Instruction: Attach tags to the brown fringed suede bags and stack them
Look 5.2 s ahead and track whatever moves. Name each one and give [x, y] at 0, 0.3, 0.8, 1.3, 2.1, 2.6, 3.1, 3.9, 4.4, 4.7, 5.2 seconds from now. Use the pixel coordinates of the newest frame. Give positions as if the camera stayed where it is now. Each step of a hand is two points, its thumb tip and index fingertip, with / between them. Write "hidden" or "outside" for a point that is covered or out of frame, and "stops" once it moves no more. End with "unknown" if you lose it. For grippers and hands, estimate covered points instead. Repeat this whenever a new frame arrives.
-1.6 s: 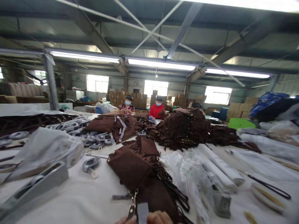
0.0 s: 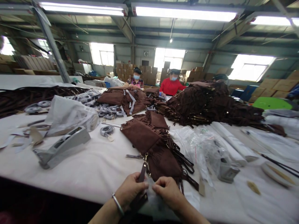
brown strap with metal clasps: [142, 177] [141, 177] [140, 176] [145, 172] [145, 172] [146, 174] [147, 174] [145, 172] [145, 171] [147, 177] [146, 179]
translucent plastic sleeve: [153, 192] [152, 195] [152, 199] [151, 202] [152, 202] [152, 203] [151, 199] [149, 189] [148, 191] [151, 191] [150, 191]
left hand: [149, 185]/[147, 181] [150, 183]/[146, 182] [145, 180]/[146, 177] [149, 180]/[151, 176] [150, 178]/[151, 175] [151, 183]/[153, 178] [146, 184]/[146, 182] [147, 168]/[145, 170] [146, 158]/[144, 163] [145, 163]/[142, 163] [143, 163]/[140, 164]
right hand: [155, 187]/[155, 191] [151, 185]/[152, 193] [153, 194]/[154, 200] [151, 195]/[151, 200] [150, 192]/[147, 190] [149, 188]/[148, 188] [149, 184]/[148, 190] [146, 172]/[147, 180] [146, 172]/[148, 179] [147, 168]/[150, 177] [147, 166]/[149, 176]

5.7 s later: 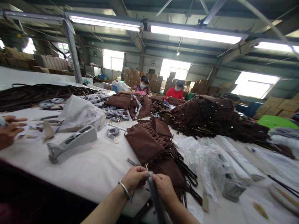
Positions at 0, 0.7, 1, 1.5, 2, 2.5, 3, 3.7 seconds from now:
brown strap with metal clasps: [152, 188] [146, 187] [142, 191] [145, 191] [140, 196] [130, 195] [129, 197] [131, 193]
translucent plastic sleeve: [156, 199] [145, 196] [140, 198] [144, 196] [139, 199] [129, 197] [128, 198] [134, 188]
left hand: [151, 171]/[146, 172] [142, 171]/[145, 172] [145, 168]/[148, 169] [144, 166]/[143, 167] [148, 184]/[146, 186] [136, 181]/[138, 181] [135, 187]/[138, 190] [139, 191]/[137, 193]
right hand: [153, 175]/[154, 184] [151, 173]/[150, 179] [150, 186]/[150, 189] [145, 184]/[145, 188] [152, 175]/[149, 176] [142, 177]/[139, 172] [143, 176]/[141, 178] [147, 174]/[143, 173]

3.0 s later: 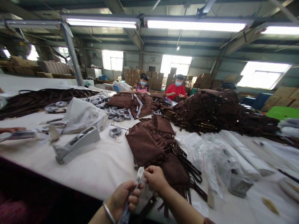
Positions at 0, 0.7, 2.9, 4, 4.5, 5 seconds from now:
brown strap with metal clasps: [132, 194] [135, 190] hidden [142, 177] [142, 182] [143, 183]
translucent plastic sleeve: [131, 195] [137, 186] hidden [144, 175] stops
right hand: [146, 173]/[144, 175] [150, 171]/[146, 170] [247, 168]/[245, 174] [228, 191]/[229, 200] [146, 182]/[145, 188] [142, 181]/[145, 189]

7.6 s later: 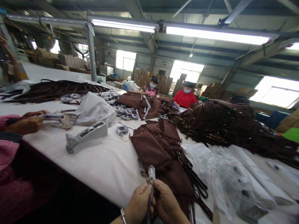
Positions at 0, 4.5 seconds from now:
brown fringed suede bag: [150, 151] [163, 130]
brown strap with metal clasps: [150, 193] [167, 167]
left hand: [155, 183]/[155, 193] [171, 115]/[171, 111]
right hand: [154, 180]/[149, 184] [182, 171]/[180, 155]

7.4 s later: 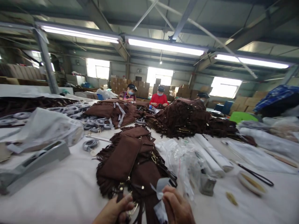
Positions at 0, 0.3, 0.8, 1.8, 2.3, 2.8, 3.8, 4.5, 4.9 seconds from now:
brown strap with metal clasps: [120, 198] [107, 205] [100, 203] [101, 212] [117, 213] [118, 211] [120, 213] [119, 212] [122, 216]
translucent plastic sleeve: [161, 198] outside [109, 209] outside outside outside outside outside outside
left hand: [131, 194]/[130, 201] [113, 197]/[120, 207] [112, 204]/[112, 205] [110, 210]/[110, 214] [121, 223]/[122, 220] [124, 220]/[126, 216] outside/[128, 219] [120, 184]/[115, 195] [121, 195]/[116, 203]
right hand: [166, 200]/[162, 202] [131, 215]/[126, 214] [114, 214]/[114, 202] [124, 210]/[128, 219] outside outside outside outside [123, 199]/[126, 209]

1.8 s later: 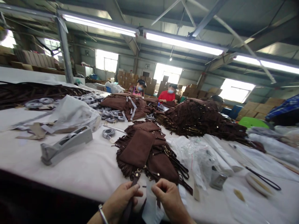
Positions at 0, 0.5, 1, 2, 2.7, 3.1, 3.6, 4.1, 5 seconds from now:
brown strap with metal clasps: [133, 185] [147, 187] [148, 186] [146, 189] [145, 188] [147, 192] [145, 191] [148, 193] [147, 198]
translucent plastic sleeve: [151, 204] outside outside [153, 223] [152, 218] [152, 206] [149, 205] [153, 203] [149, 204]
left hand: [142, 184]/[139, 188] [153, 194]/[151, 193] [155, 192]/[153, 191] [153, 197]/[153, 194] [144, 167]/[139, 175] [146, 175]/[141, 182] [137, 179]/[141, 171] [141, 183]/[146, 179] [140, 180]/[142, 181]
right hand: [152, 186]/[155, 193] [156, 216]/[158, 223] [154, 214]/[155, 221] [153, 209]/[149, 213] [150, 200]/[153, 209] [147, 179]/[149, 187] [144, 177]/[147, 187] [145, 176]/[146, 184] [149, 187]/[147, 192]

